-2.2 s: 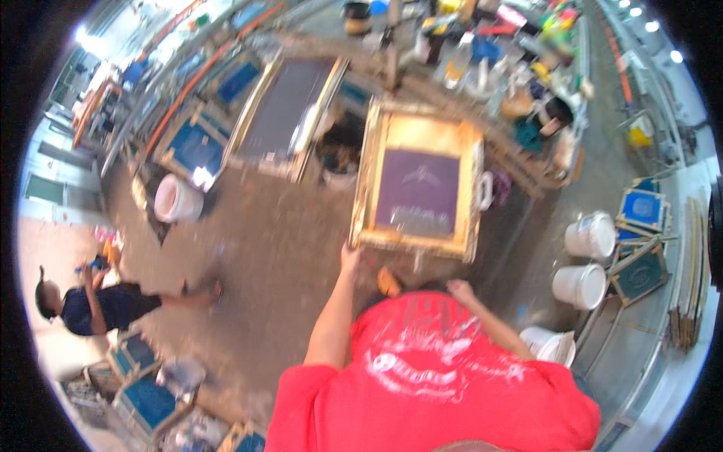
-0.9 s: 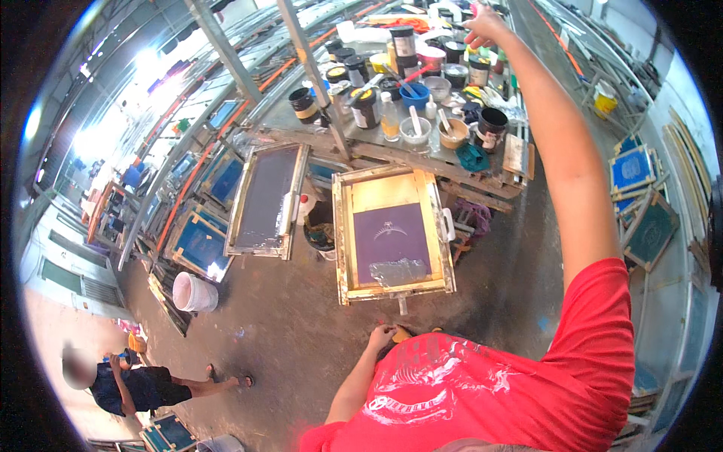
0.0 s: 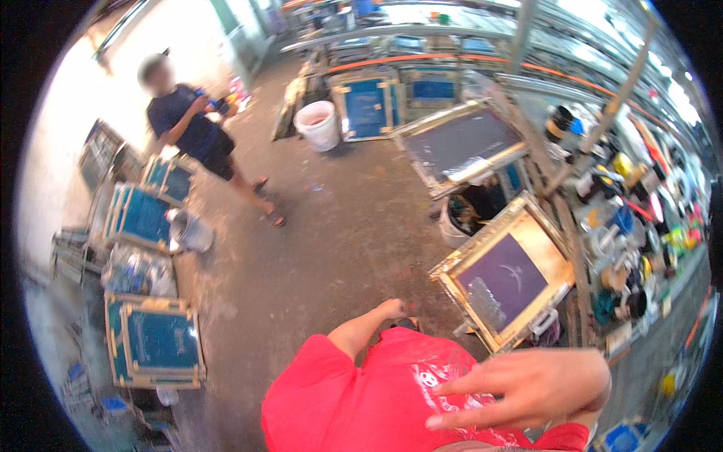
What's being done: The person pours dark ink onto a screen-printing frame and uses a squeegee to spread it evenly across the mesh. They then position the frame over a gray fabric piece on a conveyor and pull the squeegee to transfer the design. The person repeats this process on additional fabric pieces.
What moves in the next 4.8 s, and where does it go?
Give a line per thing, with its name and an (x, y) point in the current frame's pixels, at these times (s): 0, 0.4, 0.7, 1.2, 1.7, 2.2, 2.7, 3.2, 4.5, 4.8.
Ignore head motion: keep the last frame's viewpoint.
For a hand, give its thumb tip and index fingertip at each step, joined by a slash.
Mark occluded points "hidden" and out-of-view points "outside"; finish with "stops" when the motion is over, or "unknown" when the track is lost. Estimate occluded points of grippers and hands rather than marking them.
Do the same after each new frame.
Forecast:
black ink container: (630, 305) (630, 305) (630, 305) (630, 305) (630, 305) (637, 302) (660, 335) (605, 419) (558, 369) (553, 368)
wooden squeegee: (620, 338) (620, 338) (620, 338) (620, 338) (620, 338) (620, 338) (620, 338) (614, 341) (493, 263) (520, 297)
left hand: (407, 317)/(405, 313) (393, 321)/(390, 318) (376, 340)/(374, 338) (418, 335)/(416, 332) (391, 346)/(390, 345) (436, 349)/(434, 346) (560, 339)/(556, 334) (600, 333)/(598, 321) (467, 272)/(463, 265) (496, 303)/(492, 297)
right hand: (483, 424)/(442, 421) outside/(392, 451) outside outside (609, 358)/(611, 355) (620, 293)/(641, 310) (645, 336)/(655, 335) (574, 423)/(596, 429) (521, 380)/(564, 375) (518, 375)/(559, 372)

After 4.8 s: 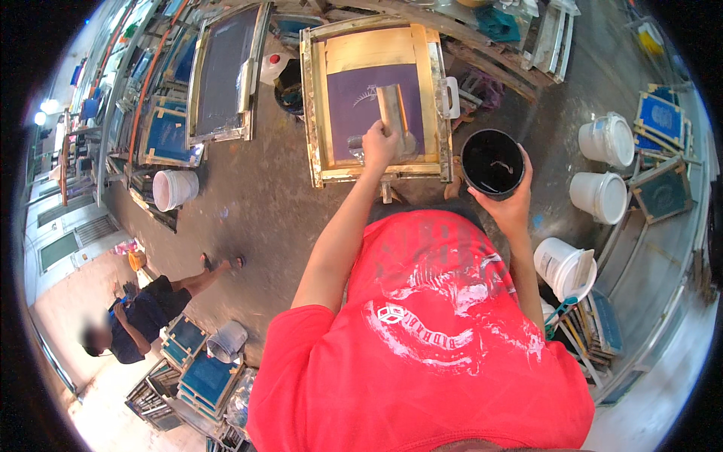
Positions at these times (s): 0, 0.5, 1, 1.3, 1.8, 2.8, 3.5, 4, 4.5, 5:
black ink container: (493, 164) (462, 154) (437, 146) (421, 138) (298, 118) (410, 139) (428, 148) (417, 145) (407, 144) (406, 144)
wooden squeegee: (392, 115) (343, 127) (327, 140) (317, 148) (315, 156) (313, 149) (359, 123) (313, 141) stops
left hand: (394, 131)/(385, 130) (349, 143)/(338, 145) (339, 148)/(336, 146) (333, 157)/(329, 156) (338, 156)/(334, 154) (338, 152)/(334, 153) (374, 138)/(367, 130) (334, 144)/(330, 143) stops
right hand: (472, 190)/(518, 145) (455, 178)/(481, 132) (441, 166)/(456, 121) (425, 160)/(443, 112) (321, 139)/(319, 79) (417, 161)/(436, 111) (435, 167)/(452, 122) (429, 164)/(436, 119) (423, 162)/(423, 118) (422, 162)/(419, 117)

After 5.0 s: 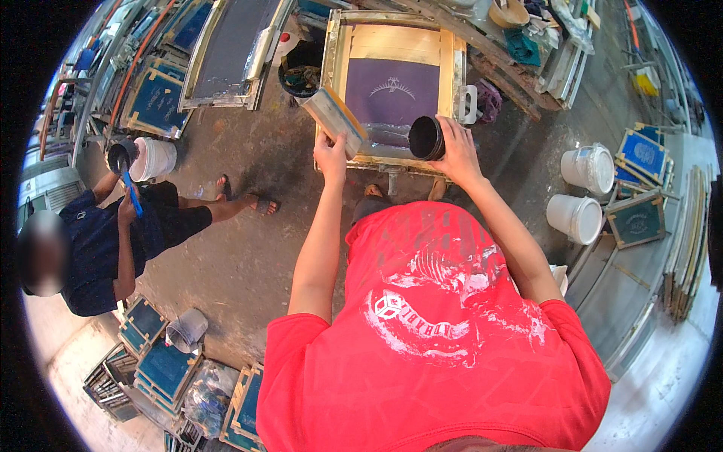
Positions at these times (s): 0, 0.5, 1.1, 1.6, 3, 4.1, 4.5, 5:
black ink container: (428, 138) (440, 132) (473, 137) (502, 143) (502, 134) (488, 142) stops
wooden squeegee: (336, 120) (342, 120) (390, 118) (399, 121) (352, 114) (358, 120) (430, 125) (349, 119)
left hand: (342, 130)/(338, 130) (349, 131)/(341, 128) (390, 132)/(381, 129) (400, 132)/(391, 125) (357, 127)/(348, 127) (368, 132)/(357, 124) (431, 137)/(422, 131) (359, 133)/(347, 130)
right hand: (431, 160)/(439, 116) (436, 156)/(462, 112) unknown

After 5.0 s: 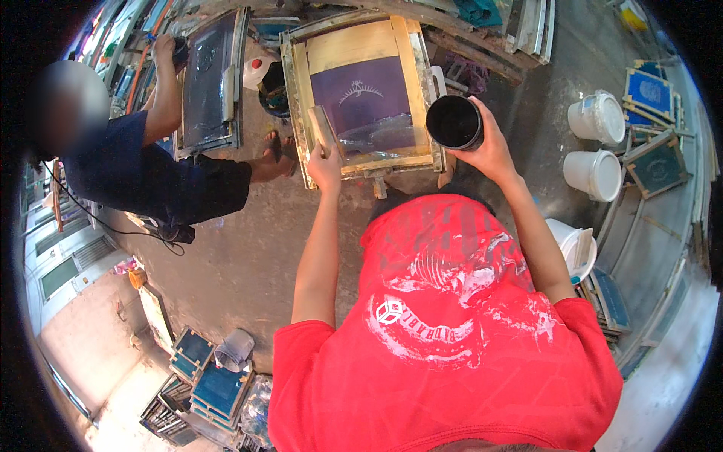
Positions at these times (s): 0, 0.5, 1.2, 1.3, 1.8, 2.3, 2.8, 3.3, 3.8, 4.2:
black ink container: (455, 123) (444, 123) (428, 132) (426, 133) (418, 132) (416, 128) (466, 92) outside outside outside
wooden squeegee: (325, 133) (393, 109) (333, 134) (331, 135) (332, 142) (319, 137) (392, 110) (335, 135) (389, 126) (355, 129)
left hand: (337, 145)/(327, 144) (394, 123)/(386, 119) (338, 148)/(334, 148) (336, 149)/(333, 148) (337, 154)/(332, 150) (329, 150)/(320, 147) (398, 123)/(391, 120) (347, 147)/(344, 149) (392, 142)/(381, 141) (365, 145)/(351, 143)
right hand: (452, 150)/(474, 98) (447, 146)/(463, 96) (438, 152)/(441, 104) (436, 151)/(438, 104) (432, 149)/(427, 104) (428, 149)/(433, 99) (461, 124)/(488, 69) (517, 3)/outside outside outside

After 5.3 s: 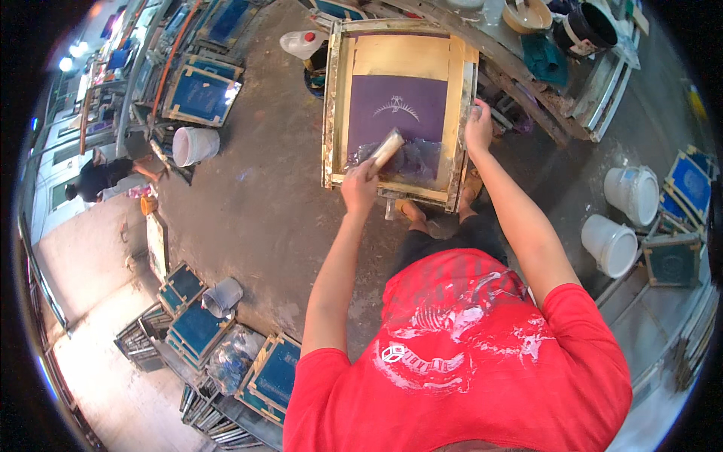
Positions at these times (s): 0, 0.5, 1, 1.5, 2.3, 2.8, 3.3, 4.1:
wooden screen-printing frame with purple mesh: (398, 115) (399, 112) (404, 110) (249, 139) (158, 28) outside hidden hidden
wooden squeegee: (384, 151) (386, 156) (355, 132) (215, 187) (129, 74) outside hidden hidden
left hand: (376, 175)/(373, 158) (367, 170)/(370, 155) (336, 129)/(340, 137) (204, 191)/(213, 194) (118, 81)/(129, 75) outside unknown
right hand: (474, 107)/(477, 101) (484, 103)/(485, 98) (484, 109)/(485, 102) (308, 116)/(309, 111) outside outside unknown

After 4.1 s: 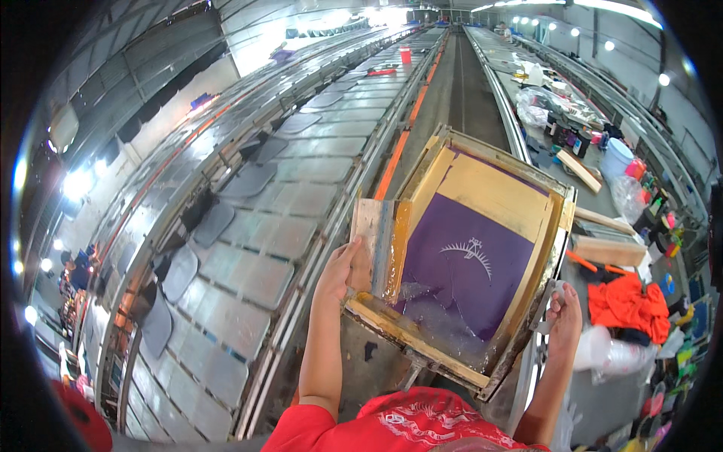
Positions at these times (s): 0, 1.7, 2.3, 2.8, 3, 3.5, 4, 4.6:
wooden screen-printing frame with purple mesh: (465, 258) (450, 75) (455, 64) (458, 55) (457, 54) (457, 49) (459, 45) (467, 43)
wooden squeegee: (378, 247) (419, 79) (429, 66) (435, 58) (433, 58) (438, 51) (440, 47) (450, 43)
left hand: (358, 239)/(367, 247) (414, 75)/(415, 80) (425, 61)/(426, 67) (431, 54)/(432, 59) (430, 54)/(430, 58) (435, 47)/(435, 51) (438, 44)/(438, 48) (448, 40)/(449, 43)
right hand: (570, 290)/(567, 284) (482, 77)/(481, 79) (478, 65)/(478, 66) (476, 55)/(476, 56) (473, 53)/(473, 54) (472, 49)/(472, 49) (472, 44)/(472, 45) (479, 44)/(479, 45)

